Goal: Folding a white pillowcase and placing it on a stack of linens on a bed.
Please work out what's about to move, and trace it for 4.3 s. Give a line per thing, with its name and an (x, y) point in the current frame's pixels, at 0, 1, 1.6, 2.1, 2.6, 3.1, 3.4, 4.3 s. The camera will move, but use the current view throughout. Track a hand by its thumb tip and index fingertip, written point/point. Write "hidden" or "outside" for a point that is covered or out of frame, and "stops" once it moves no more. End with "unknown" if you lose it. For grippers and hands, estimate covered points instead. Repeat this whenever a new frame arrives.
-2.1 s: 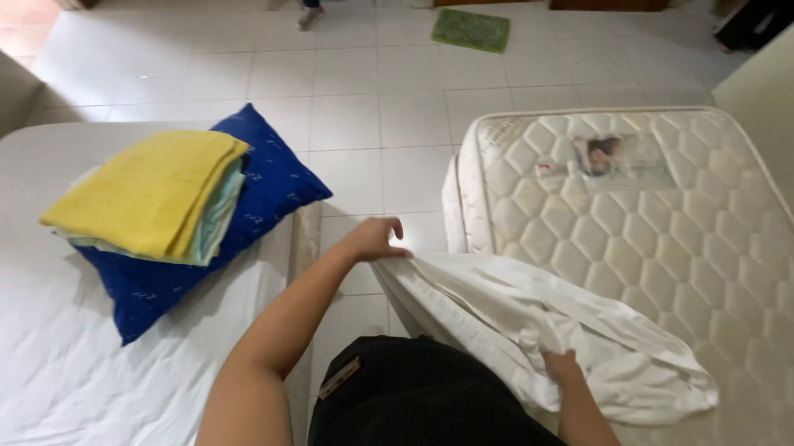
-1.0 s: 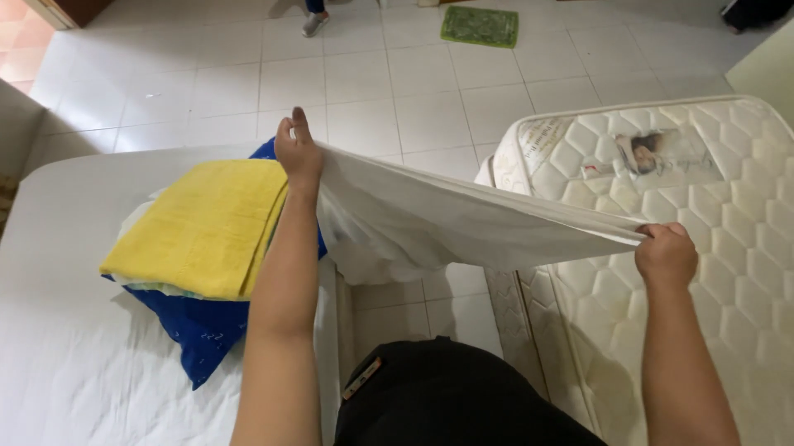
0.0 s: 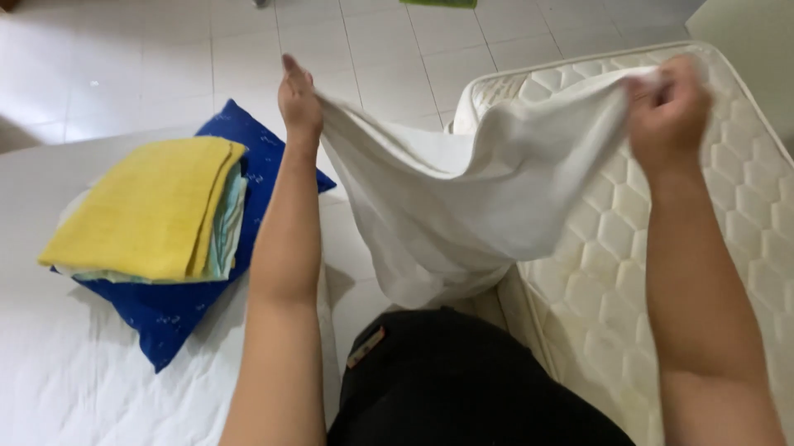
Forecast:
white cloth (pillowcase or sheet): (459, 198) (452, 174) (431, 201) (440, 210) (456, 194) (456, 183) (465, 181) (447, 185)
left hand: (291, 65)/(310, 81) (271, 129)/(265, 120) (446, 131)/(442, 108) (418, 171)/(412, 169) (413, 165)/(424, 160) (430, 152)/(436, 148) (435, 167)/(433, 161) (438, 211)/(429, 193)
right hand: (636, 92)/(659, 99) (676, 54)/(692, 68) (460, 135)/(445, 117) (476, 110)/(461, 106) (478, 103)/(475, 99) (505, 100)/(504, 103) (517, 102)/(514, 100) (462, 98)/(460, 95)

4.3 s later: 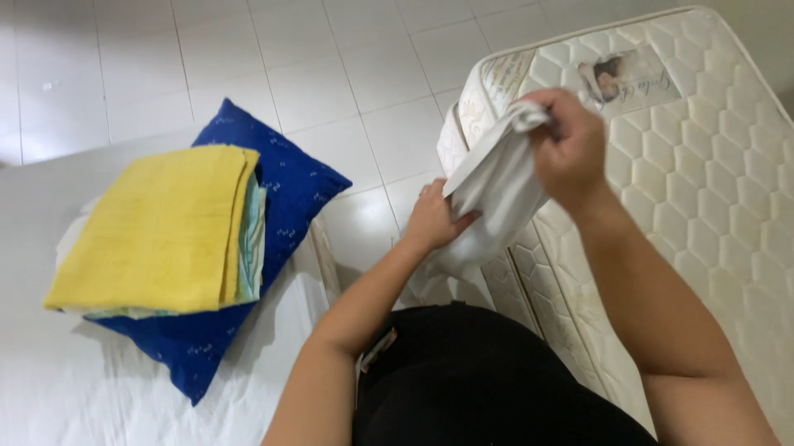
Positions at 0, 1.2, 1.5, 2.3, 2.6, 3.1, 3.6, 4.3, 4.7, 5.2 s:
white cloth (pillowcase or sheet): (496, 192) (659, 278) (634, 244) (636, 237) (688, 242) (721, 270) (709, 270) (730, 274) stops
left hand: (475, 215)/(464, 195) (573, 109)/(580, 108) (586, 134)/(567, 123) (666, 329)/(685, 318) outside outside outside outside outside outside
right hand: (531, 104)/(529, 101) outside (747, 307)/(758, 304) outside outside outside outside outside outside outside

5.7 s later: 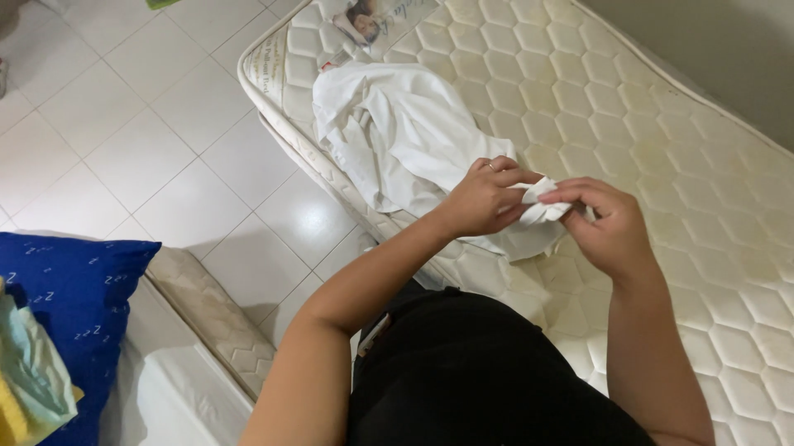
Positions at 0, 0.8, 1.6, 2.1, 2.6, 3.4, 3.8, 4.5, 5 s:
white cloth (pillowcase or sheet): (422, 149) (384, 158) (406, 234) (386, 245) (388, 261) (448, 274) (477, 265) (484, 243) (469, 255)
left hand: (523, 206)/(530, 196) (459, 261)/(460, 253) (400, 199)/(399, 204) (388, 206)/(389, 198) (395, 227)/(402, 217) (350, 198)/(354, 181) (371, 212)/(366, 195) (368, 203)/(365, 198) (468, 202)/(468, 191)
right hand: (564, 205)/(551, 195) (490, 286)/(471, 265) outside (483, 312)/(512, 310) (463, 273)/(461, 252) (674, 275)/(685, 264) (648, 246)/(658, 234) (581, 187)/(581, 176) (514, 184)/(521, 165)

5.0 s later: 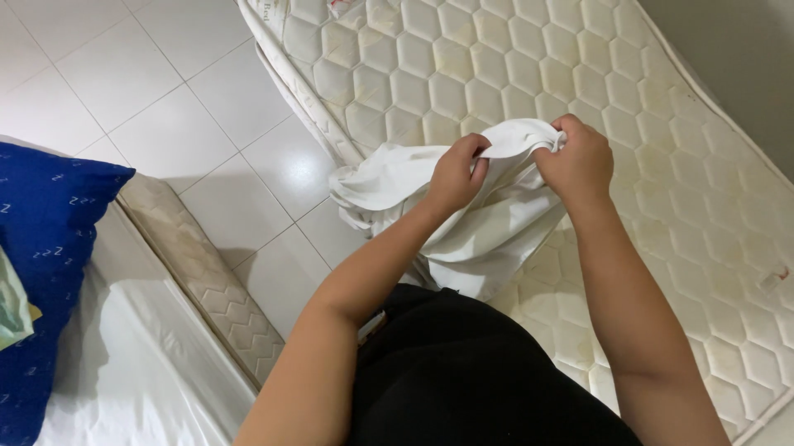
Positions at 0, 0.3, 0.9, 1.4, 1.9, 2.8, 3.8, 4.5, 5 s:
white cloth (pillowcase or sheet): (478, 217) (445, 219) (305, 214) (187, 231) (157, 170) outside outside outside outside
left hand: (487, 161)/(490, 150) (443, 171)/(455, 154) (276, 162)/(268, 145) (161, 187)/(150, 183) (74, 154)/(72, 146) outside outside outside outside
right hand: (541, 149)/(553, 130) (476, 133)/(488, 117) (275, 137)/(273, 122) (134, 192)/(107, 185) (212, 121)/(195, 114) outside outside outside outside

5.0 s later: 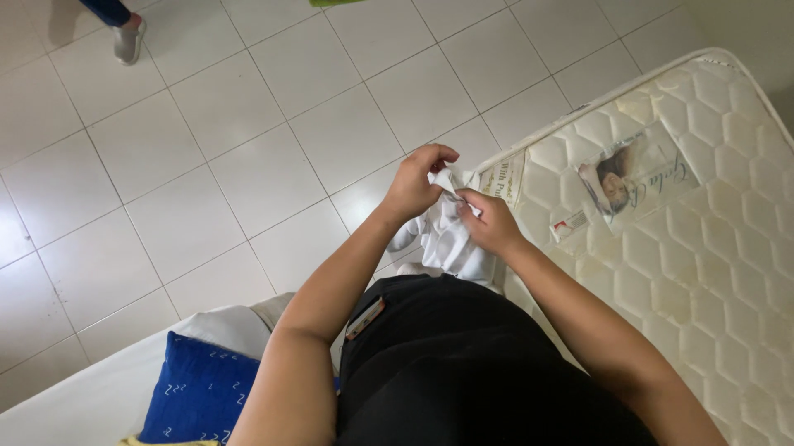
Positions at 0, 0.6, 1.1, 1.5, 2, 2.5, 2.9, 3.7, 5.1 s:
white cloth (pillowcase or sheet): (449, 235) (450, 258) (457, 302) (498, 358) (540, 436) outside outside outside outside
left hand: (439, 183)/(454, 162) (423, 222)/(443, 211) (430, 276)/(440, 268) (478, 337)/(479, 327) (520, 424)/(516, 413) outside outside outside outside
right hand: (460, 205)/(457, 192) (454, 227)/(452, 221) (465, 266)/(460, 262) (499, 330)/(493, 326) (524, 404)/(518, 404) outside outside outside outside

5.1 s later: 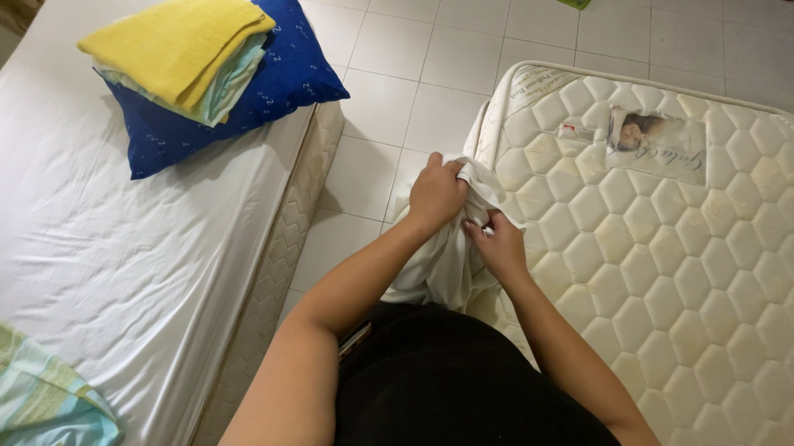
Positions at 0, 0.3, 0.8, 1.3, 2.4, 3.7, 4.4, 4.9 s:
white cloth (pillowcase or sheet): (449, 248) (461, 252) (473, 253) (473, 248) (507, 246) (482, 208) (461, 214) (442, 239)
left hand: (459, 180)/(461, 170) (475, 199)/(480, 183) (495, 208)/(498, 189) (498, 222)/(503, 209) (538, 239)/(564, 219) (482, 131)/(486, 117) (453, 154)/(468, 131) (452, 187)/(457, 169)
right hand: (469, 223)/(479, 215) (484, 218)/(498, 213) (500, 208)/(520, 199) (494, 220)/(498, 207) (552, 232)/(568, 225) (569, 177)/(568, 166) (493, 239)/(504, 210) (457, 236)/(469, 213)

